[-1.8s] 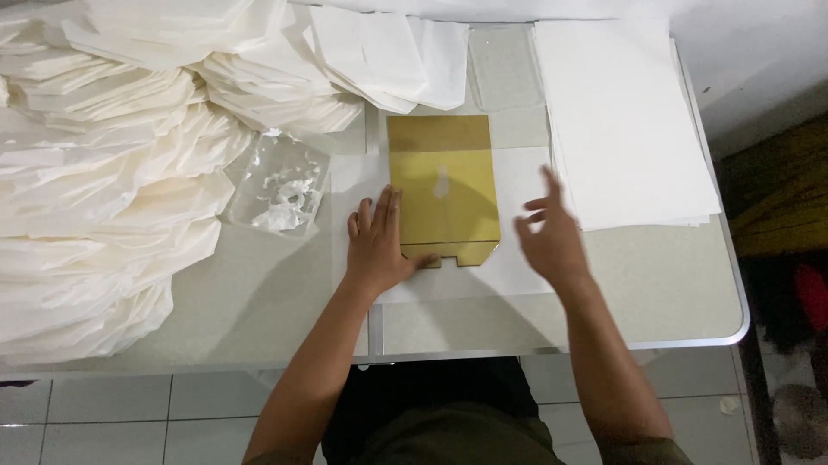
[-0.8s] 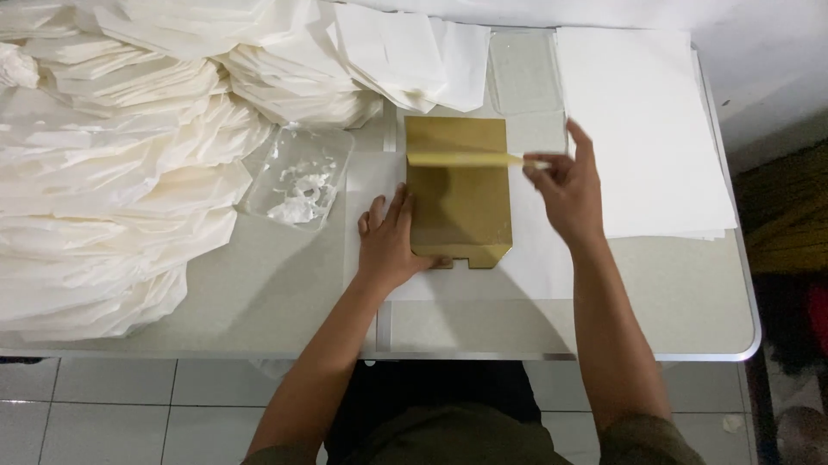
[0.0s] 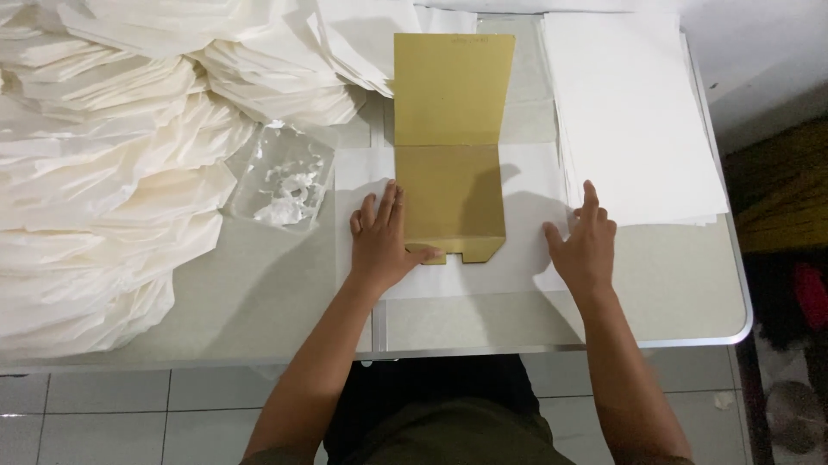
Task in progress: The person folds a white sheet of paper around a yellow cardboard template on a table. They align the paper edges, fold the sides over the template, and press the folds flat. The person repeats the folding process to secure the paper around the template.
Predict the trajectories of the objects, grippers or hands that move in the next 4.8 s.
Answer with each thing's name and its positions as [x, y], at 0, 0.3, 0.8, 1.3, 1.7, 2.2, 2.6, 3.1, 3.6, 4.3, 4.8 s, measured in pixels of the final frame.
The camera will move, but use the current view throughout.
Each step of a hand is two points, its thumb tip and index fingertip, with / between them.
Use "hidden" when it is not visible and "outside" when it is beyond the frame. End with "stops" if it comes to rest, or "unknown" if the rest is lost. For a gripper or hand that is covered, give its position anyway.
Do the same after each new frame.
yellow hinged cardboard template: [449, 155] [449, 155] [449, 155] [449, 155] [449, 155] [449, 155] [449, 155] [449, 155] [449, 155] [449, 155] [465, 148]
white paper sheet: [450, 222] [449, 221] [452, 222] [435, 223] [433, 224] [435, 225] [440, 224] [444, 223] [444, 224] [444, 224] [447, 235]
left hand: [439, 254]/[401, 191] [439, 254]/[400, 191] [439, 254]/[400, 191] [438, 255]/[400, 193] [433, 255]/[401, 192] [445, 245]/[401, 193] [448, 255]/[402, 191] [449, 257]/[401, 191] [449, 257]/[401, 193] [445, 255]/[401, 191] [397, 215]/[360, 185]
right hand: [550, 228]/[591, 185] [548, 233]/[583, 189] [563, 210]/[589, 162] [449, 225]/[445, 173] [444, 227]/[437, 181] [452, 236]/[443, 200] [446, 268]/[459, 219] [461, 313]/[477, 242] [465, 251]/[478, 204] [446, 206]/[456, 163] [449, 220]/[460, 171]

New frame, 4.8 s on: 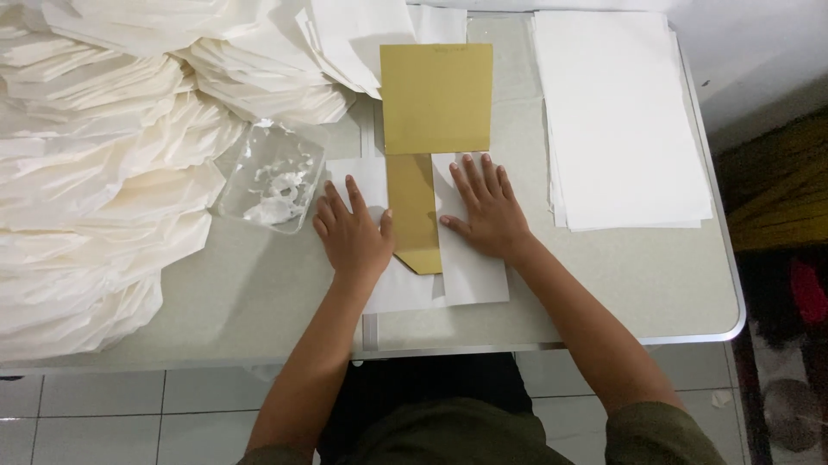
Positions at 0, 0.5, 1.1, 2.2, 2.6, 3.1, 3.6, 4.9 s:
yellow hinged cardboard template: [435, 136] [460, 129] [460, 129] [460, 129] [460, 129] [460, 129] [447, 110] [440, 103]
white paper sheet: [437, 232] [443, 235] [449, 235] [453, 232] [454, 231] [454, 231] [447, 231] [447, 231]
left hand: [387, 212]/[350, 183] [390, 216]/[356, 168] [417, 206]/[394, 152] [443, 206]/[443, 170] [406, 202]/[403, 166] [447, 230]/[428, 191] [443, 235]/[429, 194] [440, 234]/[428, 194]
right hand: [439, 218]/[450, 169] [443, 219]/[455, 170] [443, 219]/[456, 170] [451, 215]/[466, 165] [465, 206]/[486, 158] [486, 177]/[496, 135] [509, 167]/[512, 105] [488, 156]/[492, 109]

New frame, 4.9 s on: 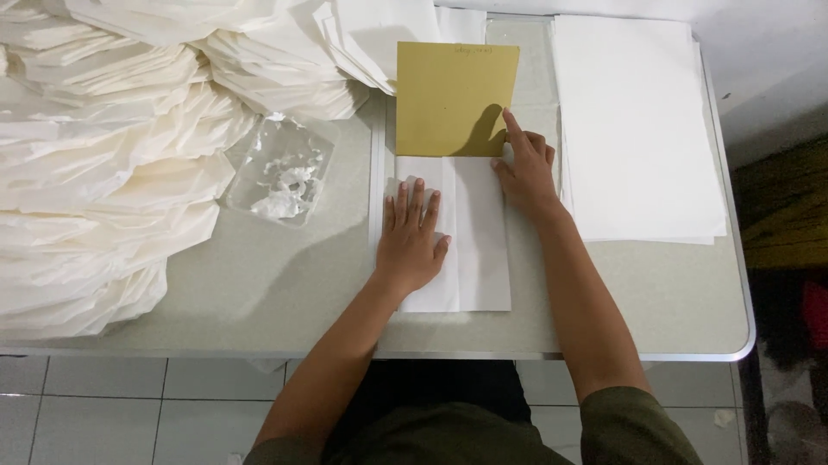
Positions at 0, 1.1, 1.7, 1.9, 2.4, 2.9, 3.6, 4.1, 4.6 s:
right hand: [499, 159]/[506, 112] [480, 288]/[497, 215] [437, 331]/[471, 257] [436, 334]/[468, 258] [440, 239]/[470, 181] [439, 247]/[464, 186] [443, 234]/[466, 183] [455, 214]/[472, 162] [462, 206]/[458, 161]

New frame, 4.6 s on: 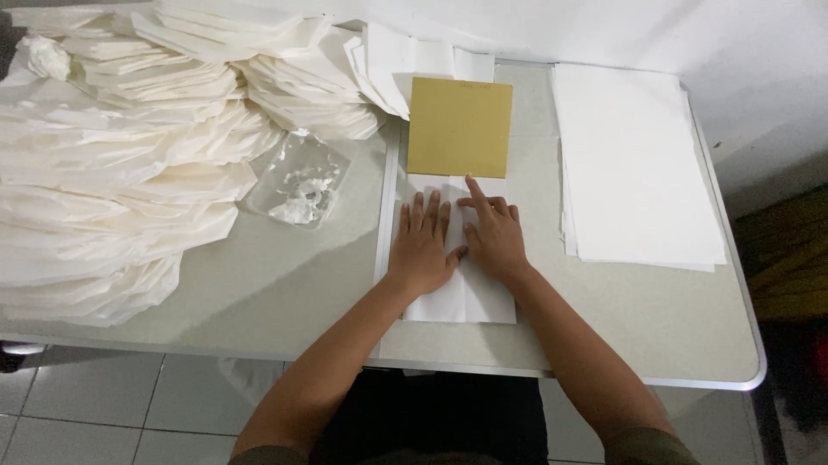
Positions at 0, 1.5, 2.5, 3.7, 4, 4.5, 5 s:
left hand: [465, 245]/[448, 206] [479, 339]/[455, 276] [457, 246]/[442, 211] stops
right hand: [469, 222]/[466, 179] [462, 223]/[451, 188] [469, 224]/[456, 191] [477, 222]/[463, 186] [488, 233]/[472, 200] [481, 284]/[471, 250] [476, 235]/[475, 204]

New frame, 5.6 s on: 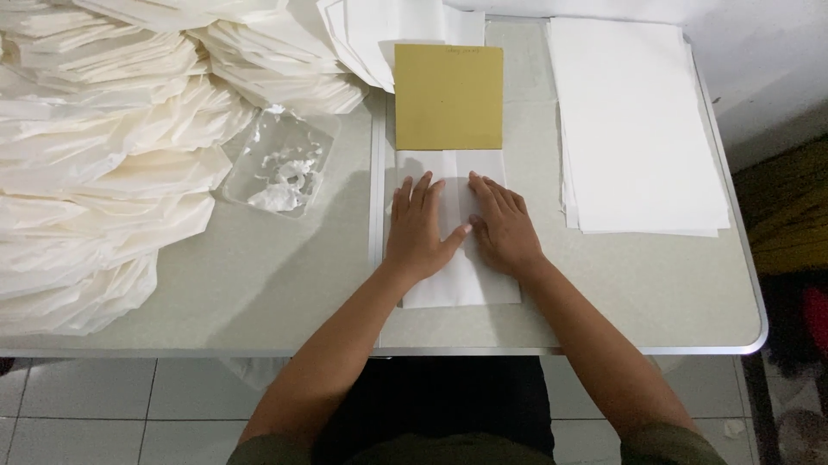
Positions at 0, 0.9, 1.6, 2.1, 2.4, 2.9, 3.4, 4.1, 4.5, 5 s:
white paper sheet: [457, 227] [456, 227] [438, 227] stops
left hand: [465, 229]/[442, 185] [439, 221]/[452, 200] [354, 254]/[348, 235] [341, 286]/[326, 306] [362, 265]/[328, 267] [325, 296]/[264, 291] [297, 297]/[271, 276] [305, 261]/[267, 246] [472, 267]/[464, 232] [457, 254]/[454, 233]
right hand: [474, 215]/[472, 183] [479, 217]/[476, 182] [482, 220]/[480, 182] [484, 221]/[478, 184] [483, 217]/[480, 179] [484, 218]/[478, 182] [481, 218]/[477, 184] [482, 219]/[479, 185] [484, 220]/[478, 184] [441, 197]/[438, 150]

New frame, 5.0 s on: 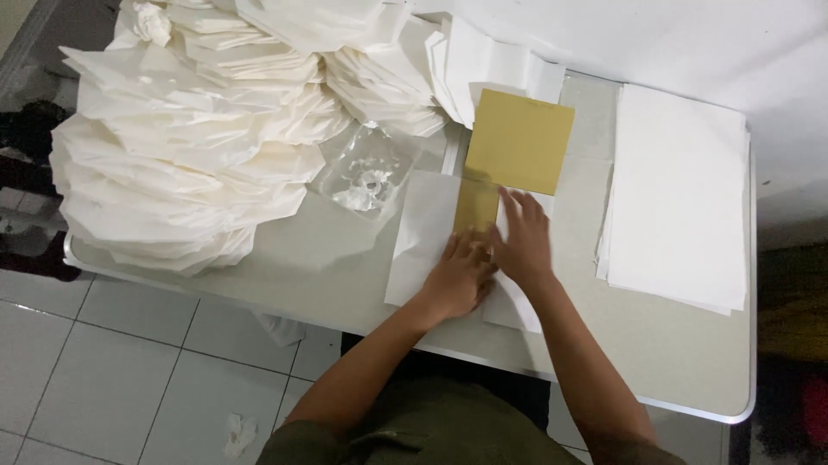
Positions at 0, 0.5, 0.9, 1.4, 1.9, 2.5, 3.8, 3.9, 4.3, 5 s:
left hand: [498, 282]/[498, 262] [490, 271]/[488, 259] [488, 272]/[489, 258] [486, 272]/[491, 255] [486, 284]/[491, 262] [490, 256]/[494, 230] [483, 245]/[487, 182] [485, 246]/[488, 180] [484, 246]/[487, 181] [476, 240]/[488, 179]
right hand: [492, 228]/[500, 188] [339, 235]/[344, 194] [336, 234]/[348, 194] [337, 228]/[349, 192] [475, 199]/[484, 166] [512, 231]/[518, 202] [502, 235]/[505, 201] [509, 234]/[504, 206] [514, 228]/[507, 198] [516, 232]/[504, 206]

